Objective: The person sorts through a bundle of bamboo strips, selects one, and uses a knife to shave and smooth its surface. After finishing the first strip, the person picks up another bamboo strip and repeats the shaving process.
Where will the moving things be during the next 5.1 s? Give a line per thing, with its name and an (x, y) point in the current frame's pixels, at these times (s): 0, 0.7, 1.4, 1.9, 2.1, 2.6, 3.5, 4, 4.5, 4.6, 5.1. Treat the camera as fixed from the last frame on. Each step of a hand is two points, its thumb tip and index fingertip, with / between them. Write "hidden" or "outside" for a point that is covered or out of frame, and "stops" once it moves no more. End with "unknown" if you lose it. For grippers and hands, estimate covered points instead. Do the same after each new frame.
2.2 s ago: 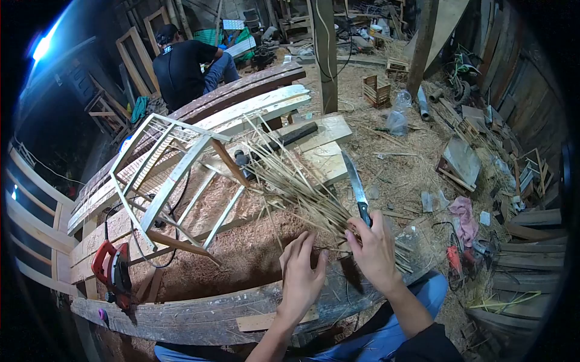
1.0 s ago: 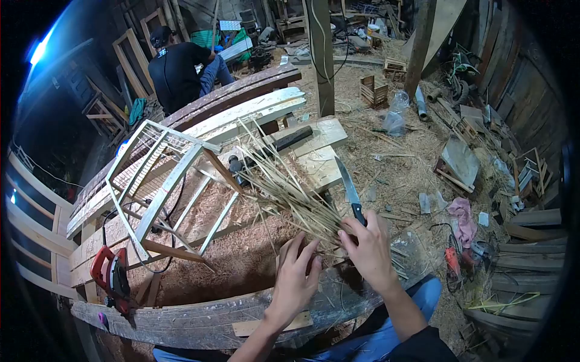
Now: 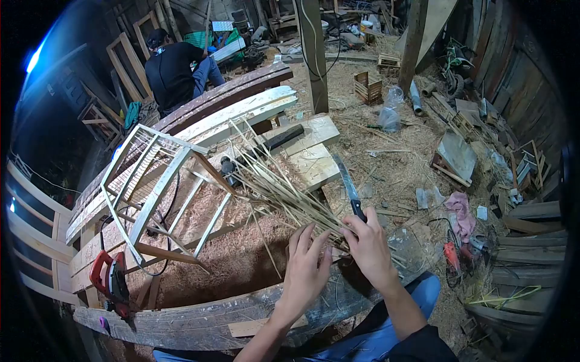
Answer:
knife with black handle: (350, 188) (347, 194) (339, 192) (339, 191) (338, 193) (349, 197) (350, 194) (354, 194) (397, 199) (402, 201) (395, 207)
long thin bamboo strip: hidden hidden hidden hidden hidden hidden hidden (313, 199) (344, 191) (348, 178) (329, 186)
left hand: (328, 250)/(328, 230) (322, 252)/(322, 234) (313, 242)/(310, 226) (306, 210)/(297, 198) (299, 208)/(296, 200) (302, 224)/(300, 217) (320, 235)/(320, 218) (319, 236)/(319, 219) (321, 237)/(321, 220) (322, 236)/(320, 220) (312, 239)/(301, 219)
right hand: (346, 225)/(348, 218) (343, 225)/(346, 223) (336, 225)/(342, 220) (337, 225)/(341, 220) (337, 226)/(342, 223) (346, 222)/(353, 221) (353, 228)/(354, 220) (358, 223)/(360, 222) (393, 227)/(395, 228) (398, 228)/(400, 229) (389, 242)/(393, 239)

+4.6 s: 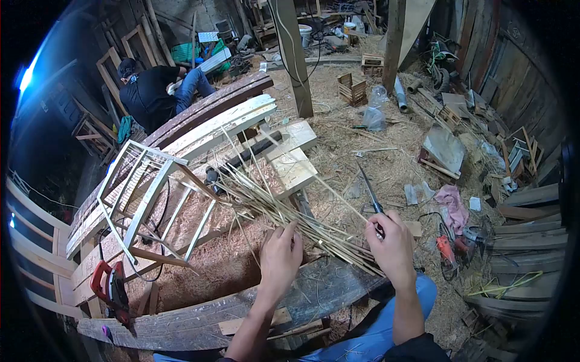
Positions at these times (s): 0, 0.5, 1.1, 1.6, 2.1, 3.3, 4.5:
knife with black handle: (372, 197) (362, 203) (256, 277) (219, 299) (208, 330) (212, 293) (221, 325)
long thin bamboo strip: (317, 178) (297, 187) (198, 227) (189, 275) (168, 257) (183, 259) (212, 280)
left hand: (297, 235)/(295, 220) (285, 238)/(274, 220) (241, 307)/(244, 290) (204, 326)/(210, 316) (195, 329)/(203, 323) (205, 333)/(211, 332) (218, 337)/(233, 341)
right hand: (370, 223)/(373, 224) (359, 237)/(364, 235) (257, 313)/(259, 310) (225, 326)/(223, 314) (204, 333)/(209, 322) (227, 305)/(218, 302) (209, 315)/(209, 305)

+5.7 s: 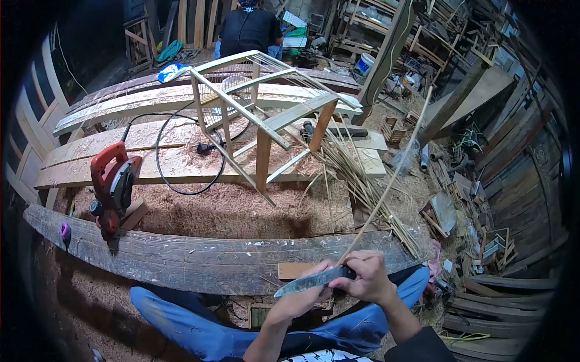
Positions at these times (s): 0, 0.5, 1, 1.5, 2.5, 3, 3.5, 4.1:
knife with black handle: (317, 280) (315, 277) (390, 217) (308, 278) (301, 281) (389, 210) (306, 271) (310, 238)
long thin bamboo strip: (391, 183) (390, 173) (391, 168) (350, 170) (377, 173) (350, 167) (330, 167) (348, 172)
left hand: (332, 275)/(331, 279) (325, 277)/(329, 274) (307, 272)/(309, 284) (309, 258)/(315, 269) (313, 283)/(310, 276) (293, 274)/(297, 286) (300, 257)/(308, 261) (295, 260)/(293, 274)
right hand: (326, 286)/(344, 267) (327, 281)/(340, 263) (389, 224)/(395, 231) (314, 285)/(327, 270) (313, 288)/(328, 264) (385, 220)/(389, 223) (312, 278)/(326, 263) (326, 250)/(344, 232)

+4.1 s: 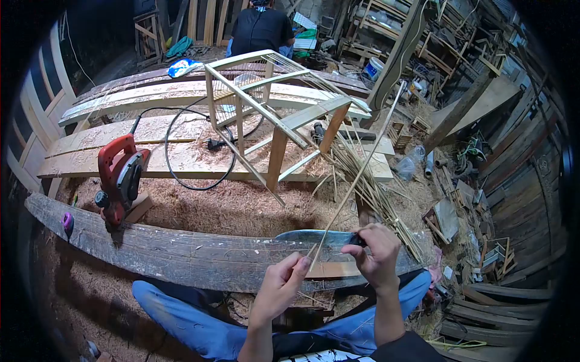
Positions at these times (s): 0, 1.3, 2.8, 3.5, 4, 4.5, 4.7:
knife with black handle: (322, 237) (312, 243) (331, 228) (352, 239) (380, 211) (311, 255) (300, 262)
long thin bamboo strip: (361, 174) (342, 206) (325, 200) (365, 206) (378, 212) (361, 177) (365, 170)
left hand: (306, 258)/(302, 273) (312, 255)/(313, 252) (296, 255)/(301, 262) (312, 262)/(318, 262) (311, 270)/(316, 274) (312, 260)/(316, 262) (313, 265)/(318, 262)
right hand: (337, 249)/(354, 233) (328, 249)/(344, 235) (342, 239)/(350, 235) (335, 235)/(338, 241) (368, 218)/(368, 223) (324, 260)/(332, 255) (313, 268)/(327, 257)

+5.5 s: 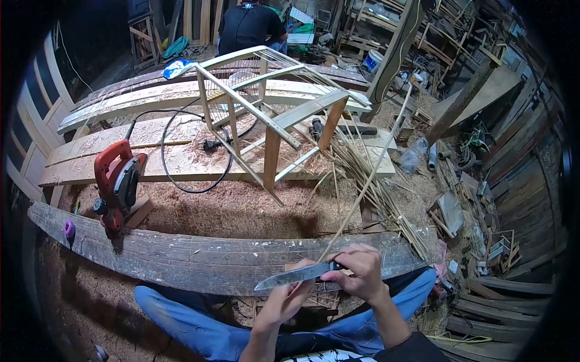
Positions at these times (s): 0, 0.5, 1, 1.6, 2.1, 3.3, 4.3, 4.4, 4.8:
knife with black handle: (301, 274) (320, 257) (296, 274) (315, 266) (357, 239) (319, 244) (300, 247) (302, 246) (305, 251)
long thin bamboo strip: (372, 176) (351, 169) (378, 172) (368, 177) (331, 169) (362, 199) (345, 184) (347, 186) (353, 201)
left hand: (315, 280)/(322, 272) (309, 262)/(311, 265) (318, 277)/(325, 270) (316, 271)/(319, 273) (294, 261)/(305, 267) (296, 269)/(299, 254) (302, 259)/(306, 260) (302, 259)/(307, 259) (308, 262)/(308, 257)
right hand: (320, 278)/(331, 259) (334, 260)/(351, 246) (314, 279)/(329, 259) (331, 269)/(346, 253) (364, 247)/(374, 242) (328, 254)/(341, 239) (316, 254)/(327, 238) (318, 253)/(328, 238) (325, 256)/(336, 242)

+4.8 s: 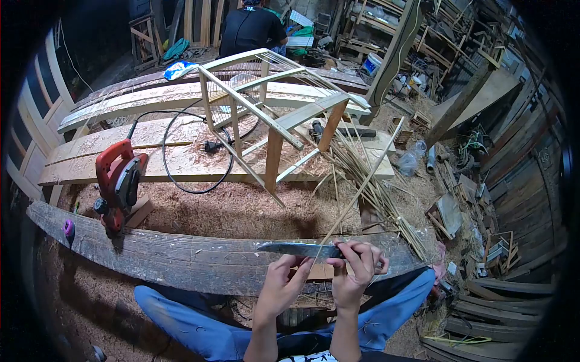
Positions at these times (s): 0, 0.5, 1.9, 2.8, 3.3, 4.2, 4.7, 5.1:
knife with black handle: (306, 250) (334, 240) (341, 233) (336, 238) (321, 234) (320, 243) (327, 240) (308, 244)
long thin bamboo strip: (353, 201) (365, 212) (342, 234) (331, 249) (321, 243) (324, 245) (329, 245) (310, 243)
left hand: (310, 261)/(309, 257) (308, 262)/(309, 263) (308, 262)/(314, 263) (318, 259)/(326, 265) (309, 254)/(319, 258) (319, 253)/(327, 257) (325, 254)/(332, 258) (304, 253)/(311, 260)
right hand: (326, 255)/(337, 241) (351, 249)/(363, 238) (357, 246)/(371, 234) (343, 251)/(355, 240) (342, 246)/(353, 233) (334, 252)/(342, 241) (339, 248)/(348, 238) (324, 253)/(339, 238)

